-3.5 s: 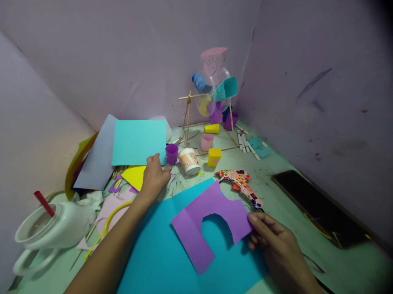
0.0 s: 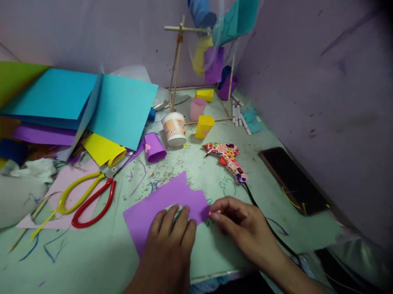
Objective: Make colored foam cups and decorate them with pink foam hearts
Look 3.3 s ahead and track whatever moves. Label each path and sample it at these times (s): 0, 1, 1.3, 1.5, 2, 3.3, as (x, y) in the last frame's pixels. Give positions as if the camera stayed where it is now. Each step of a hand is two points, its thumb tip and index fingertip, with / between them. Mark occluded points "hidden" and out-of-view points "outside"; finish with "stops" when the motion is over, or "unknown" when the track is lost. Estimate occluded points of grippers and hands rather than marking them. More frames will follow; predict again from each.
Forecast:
purple foam sheet with cutouts: (167, 201) (160, 195) (159, 196) (160, 196) (160, 196) (167, 191)
pink foam heart: (214, 212) (198, 228) (188, 221) (187, 219) (190, 221) (198, 220)
left hand: (183, 240)/(195, 223) (173, 233)/(186, 225) (172, 235)/(187, 222) (172, 237)/(188, 224) (174, 239)/(190, 224) (184, 242)/(197, 225)
right hand: (213, 211)/(211, 211) (198, 234)/(196, 228) (189, 222)/(185, 225) (192, 221)/(187, 219) (203, 221)/(188, 215) (201, 227)/(196, 210)

